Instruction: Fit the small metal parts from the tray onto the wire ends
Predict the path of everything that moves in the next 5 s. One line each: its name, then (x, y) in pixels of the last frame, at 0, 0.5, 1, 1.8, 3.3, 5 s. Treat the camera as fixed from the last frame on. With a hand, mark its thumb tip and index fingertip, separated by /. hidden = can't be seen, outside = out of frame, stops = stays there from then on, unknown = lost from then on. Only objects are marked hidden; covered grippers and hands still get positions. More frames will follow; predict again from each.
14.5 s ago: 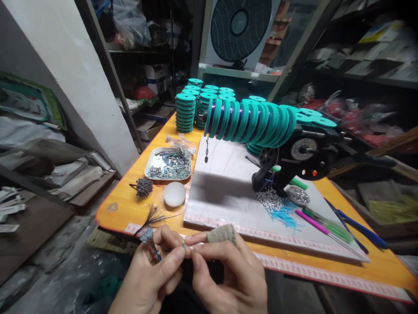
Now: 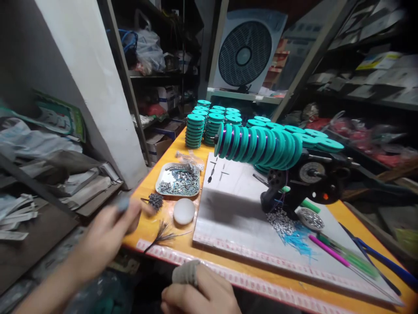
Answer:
small blue-grey bundle of beaded wires: (122, 205) (138, 216) (155, 229) (163, 253) (149, 271) (160, 260)
small blue metal sleeve part: hidden hidden (183, 254) (185, 273) (191, 288) hidden
left hand: (150, 189)/(156, 196) (173, 175)/(168, 175) (183, 237)/(175, 245) (188, 256)/(182, 278) (191, 279)/(185, 286) (167, 258)/(174, 249)

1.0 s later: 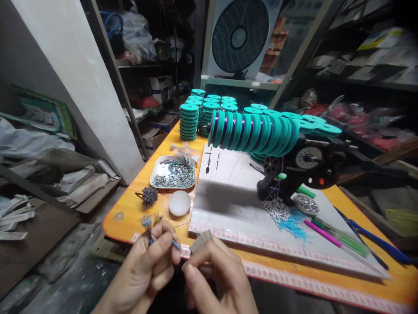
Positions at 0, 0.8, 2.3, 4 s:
small blue-grey bundle of beaded wires: (147, 222) (157, 245) (141, 264) (153, 253)
small blue metal sleeve part: (176, 245) (180, 263) (184, 278) hidden
left hand: (174, 228)/(169, 237) (182, 247)/(177, 268) (184, 269)/(179, 276) (159, 250)/(168, 241)
right hand: (184, 268)/(187, 287) (179, 278)/(194, 295) (179, 293)/(185, 259) (190, 264)/(180, 270)

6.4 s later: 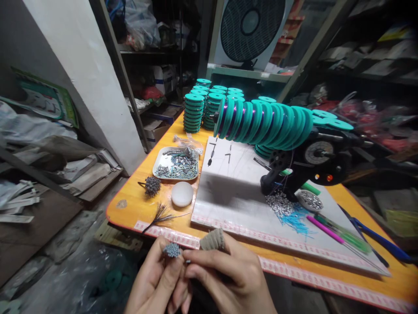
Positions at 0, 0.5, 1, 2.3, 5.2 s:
small blue-grey bundle of beaded wires: hidden hidden (116, 250) (136, 242) (120, 255)
large dark grey bundle of beaded wires: (152, 185) (152, 185) (152, 185) (162, 237) (144, 247)
right hand: (190, 264)/(181, 253) (190, 265)/(187, 263) (195, 271)/(196, 285) (193, 246)/(186, 248) (205, 261)/(198, 266)

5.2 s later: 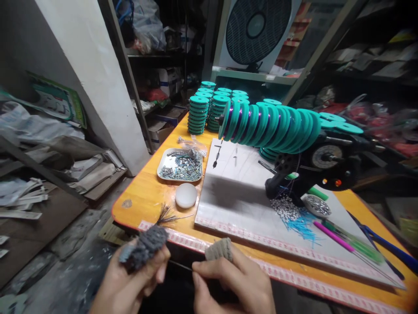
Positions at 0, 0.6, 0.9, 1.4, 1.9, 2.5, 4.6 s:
small blue-grey bundle of beaded wires: (125, 254) hidden hidden hidden (155, 155) (159, 239) (151, 265)
large dark grey bundle of beaded wires: (148, 247) (160, 186) stops
small blue metal sleeve part: hidden hidden hidden hidden hidden (189, 250) (201, 259)
left hand: (155, 239)/(151, 243) (168, 169)/(168, 168) (174, 171)/(168, 171) (178, 169)/(173, 167) (175, 169)/(175, 169) (190, 244)/(187, 249) (192, 260)/(184, 235)
right hand: (209, 264)/(202, 268) (206, 255)/(201, 259) (210, 249)/(203, 252) (210, 253)/(200, 253) (215, 253)/(205, 256) (210, 275)/(214, 281) (210, 262)/(202, 254)

